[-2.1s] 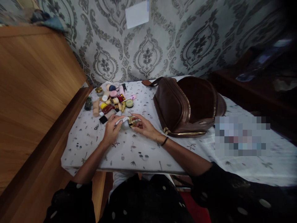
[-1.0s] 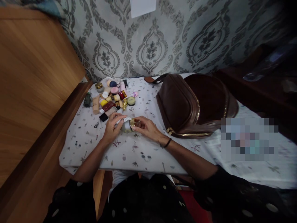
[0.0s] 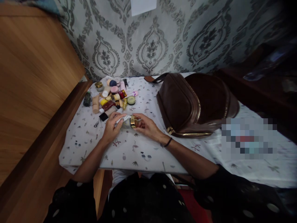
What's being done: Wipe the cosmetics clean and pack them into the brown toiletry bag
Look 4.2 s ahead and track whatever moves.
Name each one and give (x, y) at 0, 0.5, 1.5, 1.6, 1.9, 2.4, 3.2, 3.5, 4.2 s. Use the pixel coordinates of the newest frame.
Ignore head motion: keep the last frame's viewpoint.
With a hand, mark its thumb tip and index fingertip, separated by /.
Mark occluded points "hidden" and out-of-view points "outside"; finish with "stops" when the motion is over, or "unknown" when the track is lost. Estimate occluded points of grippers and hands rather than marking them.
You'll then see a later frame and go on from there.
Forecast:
frosted glass jar with gold lid: (130, 123) (130, 124) (131, 123) (131, 123) (131, 122) (132, 121) (135, 117) (135, 117) (132, 121)
white wipe: (124, 119) (124, 119) (125, 119) (125, 119) (125, 120) (125, 120) (131, 125) (126, 124) (121, 123)
left hand: (123, 119)/(127, 115) (123, 119)/(127, 115) (123, 120)/(128, 116) (123, 120)/(128, 115) (123, 120)/(128, 116) (124, 121)/(129, 116) (127, 126)/(134, 125) (125, 124)/(130, 125) (123, 121)/(124, 116)
right hand: (133, 129)/(132, 115) (132, 131)/(132, 115) (133, 126)/(133, 120) (132, 129)/(133, 116) (132, 128)/(133, 116) (135, 127)/(134, 113) (138, 117)/(137, 118) (141, 114)/(140, 119) (136, 123)/(134, 118)

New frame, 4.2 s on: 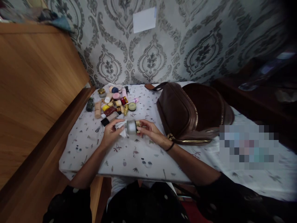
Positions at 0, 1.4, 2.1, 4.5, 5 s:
frosted glass jar with gold lid: (133, 127) (134, 127) (181, 107) hidden hidden
white wipe: (122, 129) (123, 134) (128, 139) (128, 139) (130, 140)
left hand: (124, 126)/(125, 121) (126, 130)/(125, 127) (133, 135)/(130, 131) stops
right hand: (137, 128)/(135, 124) (136, 131)/(136, 125) (186, 118)/(189, 96) unknown

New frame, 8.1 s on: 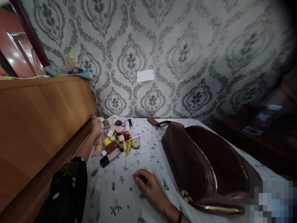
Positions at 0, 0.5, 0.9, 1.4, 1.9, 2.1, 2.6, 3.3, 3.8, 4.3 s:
frosted glass jar with gold lid: (106, 125) (107, 126) (106, 123) (134, 182) (132, 179) (131, 179) (132, 181) (131, 182) (133, 181) (129, 182)
white wipe: (100, 120) (109, 121) (102, 119) (131, 178) (121, 164) (124, 165) (129, 176) (123, 180) (134, 187) (125, 175)
left hand: (103, 118)/(100, 117) (110, 124)/(108, 121) (108, 121)/(103, 116) (137, 192)/(135, 170) (122, 168)/(127, 159) (120, 167)/(127, 166) (127, 174)/(132, 169) (126, 187)/(125, 183) (131, 189)/(136, 190) (124, 174)/(127, 174)
right hand: (135, 178)/(132, 180) (136, 178)/(133, 181) (134, 177)/(132, 176) (129, 191)/(130, 177) (128, 193)/(130, 169) (127, 194)/(131, 164) (128, 194)/(129, 170) (127, 196)/(126, 170) (127, 195)/(128, 169) (127, 198)/(126, 170)

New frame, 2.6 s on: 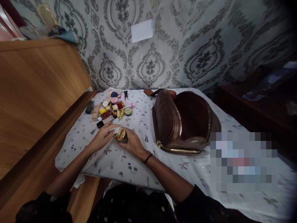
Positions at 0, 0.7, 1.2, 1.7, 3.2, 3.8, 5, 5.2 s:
frosted glass jar with gold lid: (122, 136) (120, 137) (122, 136) (119, 137) (118, 137) (115, 141) (120, 140) (117, 141)
white wipe: (116, 131) (112, 133) (119, 137) (114, 131) (116, 144) (109, 132) (117, 139) (110, 130)
left hand: (115, 130)/(120, 127) (114, 137)/(114, 135) (117, 138)/(121, 139) (113, 130)/(116, 130) (114, 145)/(120, 145) (111, 132)/(112, 131) (115, 138)/(120, 136) (116, 131)/(114, 130)
right hand: (118, 143)/(119, 129) (117, 144)/(117, 129) (118, 144)/(119, 128) (117, 145)/(116, 128) (118, 144)/(117, 130) (116, 146)/(112, 132) (117, 144)/(116, 133) (117, 146)/(113, 134)

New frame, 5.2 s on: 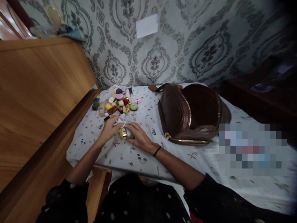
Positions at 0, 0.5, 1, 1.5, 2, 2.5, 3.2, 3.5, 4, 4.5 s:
frosted glass jar with gold lid: (126, 133) (128, 131) (130, 130) (131, 128) (131, 129) (130, 129) (129, 127) stops
white wipe: (119, 123) (118, 127) (121, 125) (123, 129) (121, 129) (123, 126) (122, 129) (123, 128) (125, 129) (126, 127)
left hand: (125, 124)/(123, 123) (124, 126)/(121, 125) (124, 125)/(124, 123) (123, 129)/(127, 128) (122, 128)/(126, 127) (123, 126)/(127, 124) (121, 130)/(126, 128) (123, 128)/(127, 126) (122, 130)/(128, 128) (124, 128)/(130, 126)
right hand: (125, 139)/(122, 128) (126, 137)/(125, 124) (129, 128)/(129, 123) (130, 126)/(129, 121) (133, 123)/(130, 118) (131, 127)/(126, 122) (132, 125)/(130, 119) (132, 126)/(129, 119) (132, 124)/(130, 118) (131, 127)/(131, 118)

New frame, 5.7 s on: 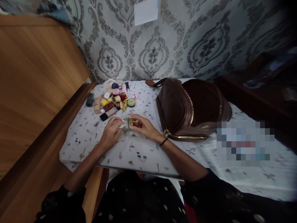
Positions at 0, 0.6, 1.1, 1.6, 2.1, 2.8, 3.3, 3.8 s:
left hand: (120, 126)/(125, 125) (122, 130)/(129, 127) (120, 127)/(124, 124) (120, 127)/(125, 124) (124, 129)/(130, 126) (128, 129)/(131, 123) (121, 125)/(124, 123) (125, 125)/(130, 123)

